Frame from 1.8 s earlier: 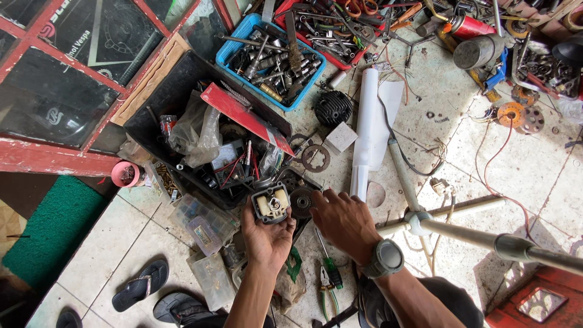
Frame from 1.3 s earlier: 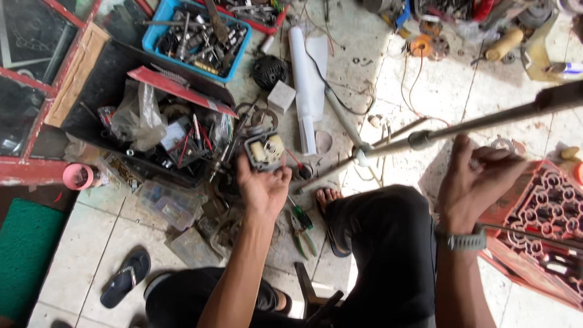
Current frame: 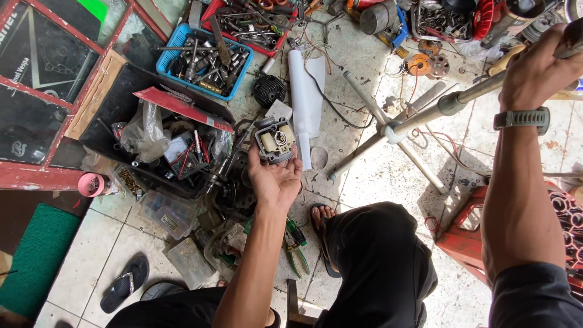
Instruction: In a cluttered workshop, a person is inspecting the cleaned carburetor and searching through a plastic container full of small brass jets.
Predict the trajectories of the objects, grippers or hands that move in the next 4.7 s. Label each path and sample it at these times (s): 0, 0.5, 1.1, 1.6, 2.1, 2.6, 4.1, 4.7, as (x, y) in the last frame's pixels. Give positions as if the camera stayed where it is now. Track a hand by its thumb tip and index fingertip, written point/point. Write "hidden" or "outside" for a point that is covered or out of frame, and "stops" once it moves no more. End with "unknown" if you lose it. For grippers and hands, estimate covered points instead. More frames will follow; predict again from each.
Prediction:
carburetor with cream floats: (275, 140) (248, 159) (179, 257) (169, 230) (161, 76) (176, 38) (250, 60) (252, 56)
metal stand with cross base: (442, 108) (443, 108) (337, 70) stops
left hand: (255, 141)/(278, 138) (229, 163)/(251, 156) (148, 265)/(180, 256) (141, 236)/(169, 227) (134, 72)/(159, 70) (162, 35)/(185, 38) (235, 57)/(246, 59) (235, 51)/(246, 55)
right hand: (562, 28)/(550, 56) (535, 22)/(532, 13) (280, 247)/(285, 225) (276, 194)/(275, 183) (294, 21)/(291, 24) outside (264, 17)/(261, 15) (257, 21)/(258, 19)

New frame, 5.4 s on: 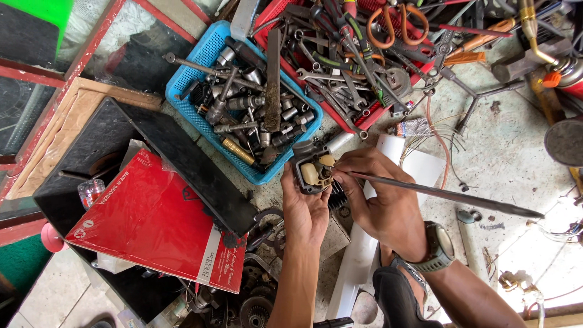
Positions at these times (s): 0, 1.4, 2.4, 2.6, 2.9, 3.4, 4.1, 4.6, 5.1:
carburetor with cream floats: (314, 170) (272, 176) (269, 171) (257, 172) (249, 172) (248, 180) (311, 169) (311, 171) (306, 170)
long flat-tipped metal rod: (437, 192) (392, 153) (322, 90) (317, 88) stops
left hand: (287, 167)/(304, 158) (249, 179)/(265, 181) (247, 168)/(264, 171) (230, 170)/(250, 167) (225, 172)/(243, 167) (227, 180)/(251, 167) (286, 164)/(306, 167) (287, 168)/(305, 172) (283, 164)/(301, 167)
right hand: (338, 174)/(337, 168) (386, 149)/(373, 148) (305, 98)/(300, 86) (309, 149)/(297, 138) (318, 172)/(310, 167) (328, 162)/(322, 156) (352, 114)/(347, 106) (347, 110)/(338, 107) (372, 91)/(370, 75)

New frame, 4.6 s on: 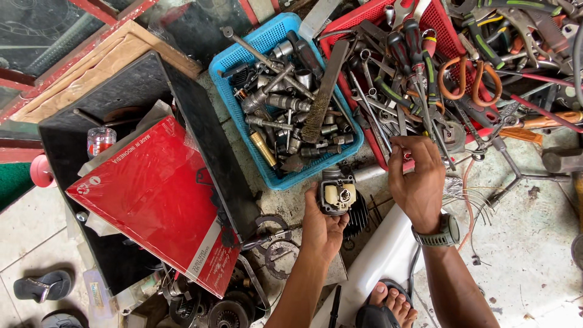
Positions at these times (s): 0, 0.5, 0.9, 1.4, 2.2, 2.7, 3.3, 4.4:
carburetor with cream floats: (337, 193) (331, 190) (330, 185) (322, 185) (315, 184) stops
screwdriver with dark red and black handle: (417, 62) (417, 62) (406, 74) (417, 70) (467, 40) (456, 49) (441, 50) hidden
left hand: (314, 182)/(329, 191) (311, 177)/(327, 185) (310, 172)/(326, 180) (305, 177)/(323, 177) (297, 176)/(317, 174) (297, 175)/(315, 174) (294, 176)/(311, 181) (295, 180)/(314, 178)
right hand: (399, 147)/(392, 141) (426, 134)/(430, 118) (404, 140)/(405, 133) (401, 140)/(403, 137) (503, 93)/(485, 101) (491, 98)/(481, 93) (470, 104)/(470, 92) (416, 46)/(419, 33)

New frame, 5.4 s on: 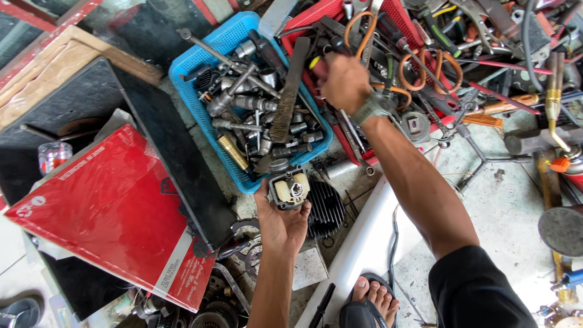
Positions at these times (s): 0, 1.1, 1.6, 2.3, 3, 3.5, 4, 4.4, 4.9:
carburetor with cream floats: (290, 189) (303, 221) (305, 221) (313, 217) (296, 222) outside outside outside outside
red screwdriver with yellow cap: (322, 71) (376, 80) (374, 82) (372, 93) (324, 86) outside outside hidden hidden
left hand: (264, 182)/(284, 178) (285, 196)/(319, 199) (286, 195)/(318, 198) (291, 196)/(315, 192) (265, 193)/(292, 186) outside outside outside outside
right hand: (320, 72)/(326, 77) (410, 15)/(376, 38) (401, 21)/(367, 43) (362, 54)/(352, 88) (298, 116)/(302, 115) outside outside unknown

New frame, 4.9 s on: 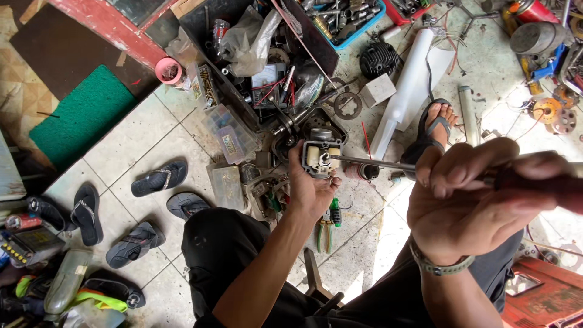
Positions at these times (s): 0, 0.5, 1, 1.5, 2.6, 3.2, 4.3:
carburetor with cream floats: (321, 156) (315, 150) (310, 153) (308, 155) (315, 159) stops
red screwdriver with yellow cap: (506, 179) (443, 183) (405, 164) (370, 146) (403, 168) (408, 173) (408, 157)
left hand: (301, 142)/(325, 146) (298, 141)/(322, 145) (294, 144)/(310, 154) (292, 148)/(307, 159) (299, 149)/(313, 158) (298, 149)/(312, 156) (299, 147)/(315, 150)
right hand: (531, 195)/(519, 166) (414, 188)/(409, 163) (373, 167)/(367, 147) (337, 151)/(353, 119) (371, 151)/(372, 165) (367, 162)/(373, 178) (374, 150)/(394, 139)

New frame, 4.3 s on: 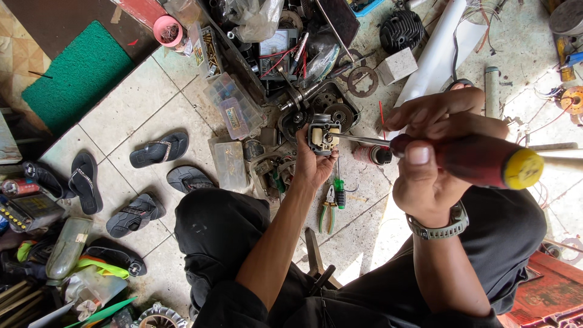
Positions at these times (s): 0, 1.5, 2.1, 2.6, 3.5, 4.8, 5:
red screwdriver with yellow cap: (460, 157) (471, 149) (473, 154) (489, 136) (488, 161) (469, 165) (476, 177)
left hand: (309, 126)/(325, 129) (305, 124)/(320, 122) (304, 124)/(319, 121) (305, 126)/(313, 118) (303, 124)/(310, 115) (303, 129)/(317, 126) (300, 122)/(319, 123)
right hand: (417, 145)/(443, 133) (440, 128)/(488, 125) (440, 132)/(493, 128) (471, 123)/(471, 110) (509, 179)/(468, 142) (440, 165)/(428, 139) (449, 163)/(425, 158)

